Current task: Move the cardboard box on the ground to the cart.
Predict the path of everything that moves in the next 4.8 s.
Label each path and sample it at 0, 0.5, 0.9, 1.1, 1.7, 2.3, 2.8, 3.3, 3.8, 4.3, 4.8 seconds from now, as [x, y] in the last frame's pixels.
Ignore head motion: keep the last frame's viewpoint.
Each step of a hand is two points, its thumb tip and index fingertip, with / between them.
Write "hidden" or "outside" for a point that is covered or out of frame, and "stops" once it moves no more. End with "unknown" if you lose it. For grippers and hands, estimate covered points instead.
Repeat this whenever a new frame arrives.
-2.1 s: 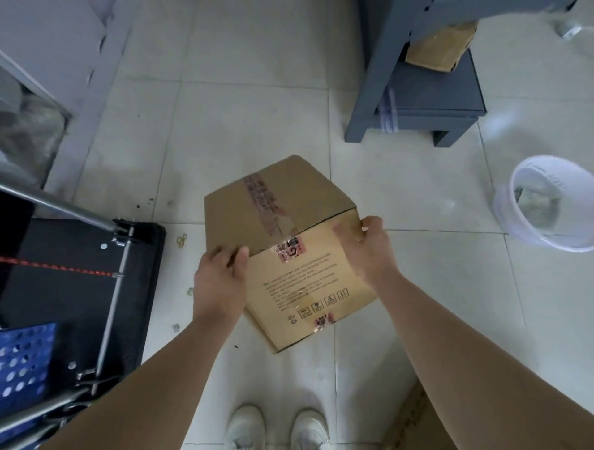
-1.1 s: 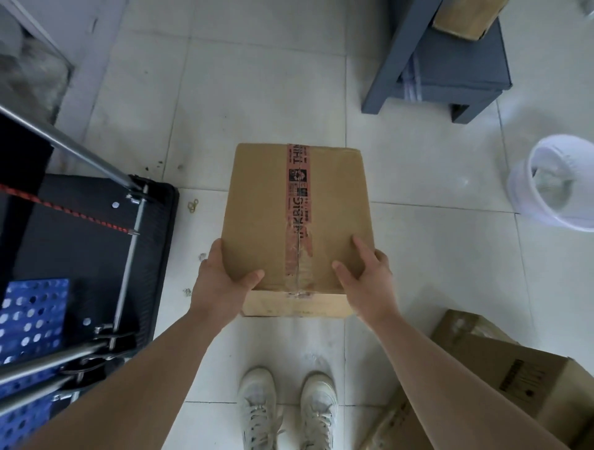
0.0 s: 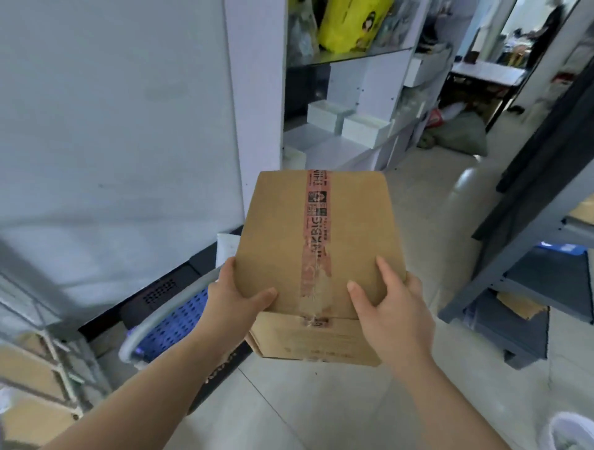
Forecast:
small cardboard box with red printed tape: [317, 255] outside hidden hidden hidden hidden outside outside outside outside outside
left hand: [274, 288]/[241, 254] outside unknown
right hand: [353, 281]/[381, 252] [104, 359]/[185, 282] outside unknown

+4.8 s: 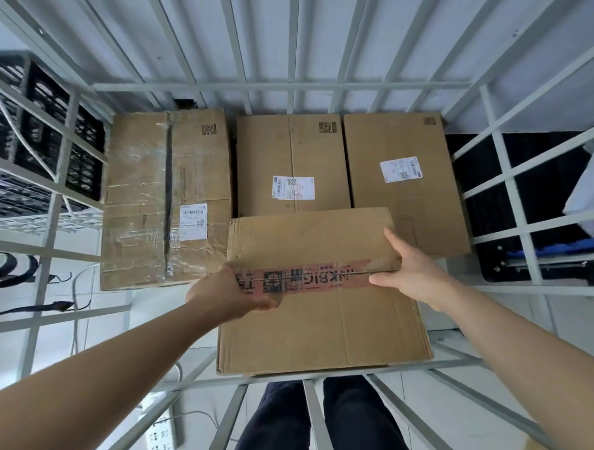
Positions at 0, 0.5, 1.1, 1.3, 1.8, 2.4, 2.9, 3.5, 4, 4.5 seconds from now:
small cardboard box with red printed tape: [317, 289] [309, 293] [306, 313] [303, 316] [297, 318] [299, 301] stops
left hand: [279, 306]/[247, 276] [275, 303]/[238, 276] [277, 326]/[237, 285] [274, 324]/[244, 269] [271, 307]/[253, 278] [345, 219]/[322, 214] unknown
right hand: [367, 278]/[385, 226] [349, 282]/[367, 239] [347, 309]/[359, 256] [343, 311]/[348, 263] [339, 291]/[344, 263] [439, 218]/[440, 180] unknown

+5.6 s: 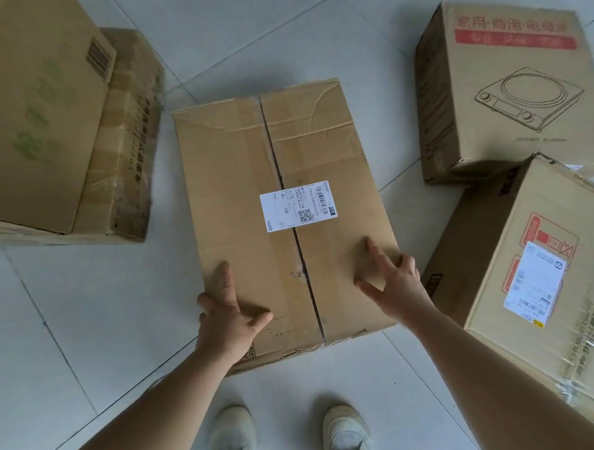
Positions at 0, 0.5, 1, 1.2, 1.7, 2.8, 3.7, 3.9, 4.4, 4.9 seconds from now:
long plain cardboard box with white label: [286, 221] [286, 204] hidden hidden hidden hidden hidden hidden hidden hidden
left hand: [271, 313]/[223, 264] [250, 272]/[189, 228] unknown
right hand: [357, 281]/[372, 238] [371, 241]/[391, 206] unknown

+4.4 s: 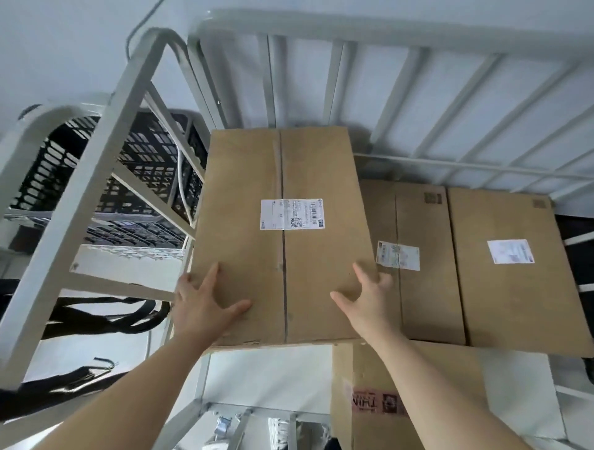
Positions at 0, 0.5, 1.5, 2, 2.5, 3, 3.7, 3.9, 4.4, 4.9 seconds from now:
long plain cardboard box with white label: [281, 237] [272, 234] [265, 246] stops
left hand: [249, 301]/[213, 262] [242, 304]/[208, 260] outside unknown
right hand: [331, 291]/[355, 262] [313, 299]/[339, 262] outside unknown

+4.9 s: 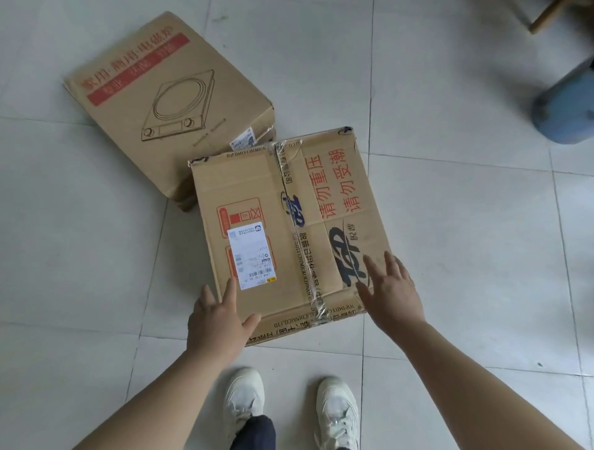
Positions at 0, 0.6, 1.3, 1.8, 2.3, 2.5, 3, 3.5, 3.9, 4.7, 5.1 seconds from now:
cardboard box with TOP logo and red characters: [291, 232] [295, 230] [59, 142] hidden hidden hidden hidden hidden hidden hidden hidden
left hand: [258, 309]/[230, 274] [272, 319]/[231, 273] outside unknown
right hand: [357, 280]/[366, 250] [358, 275]/[367, 246] [298, 164]/[323, 91] unknown

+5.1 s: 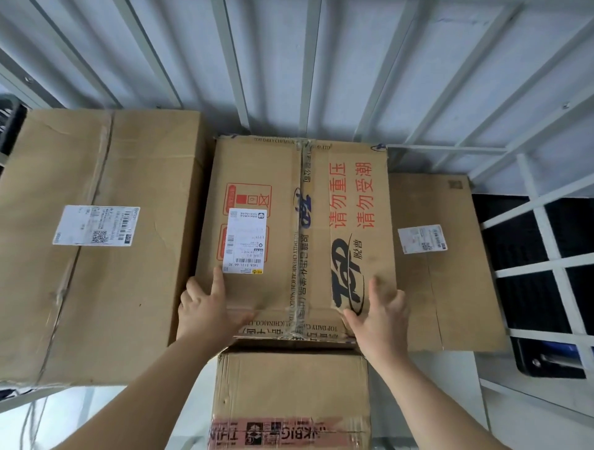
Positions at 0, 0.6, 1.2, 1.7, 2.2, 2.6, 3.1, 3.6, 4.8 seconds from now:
left hand: [261, 306]/[212, 262] [267, 299]/[255, 276] unknown
right hand: [344, 306]/[376, 276] [369, 309]/[372, 292] unknown

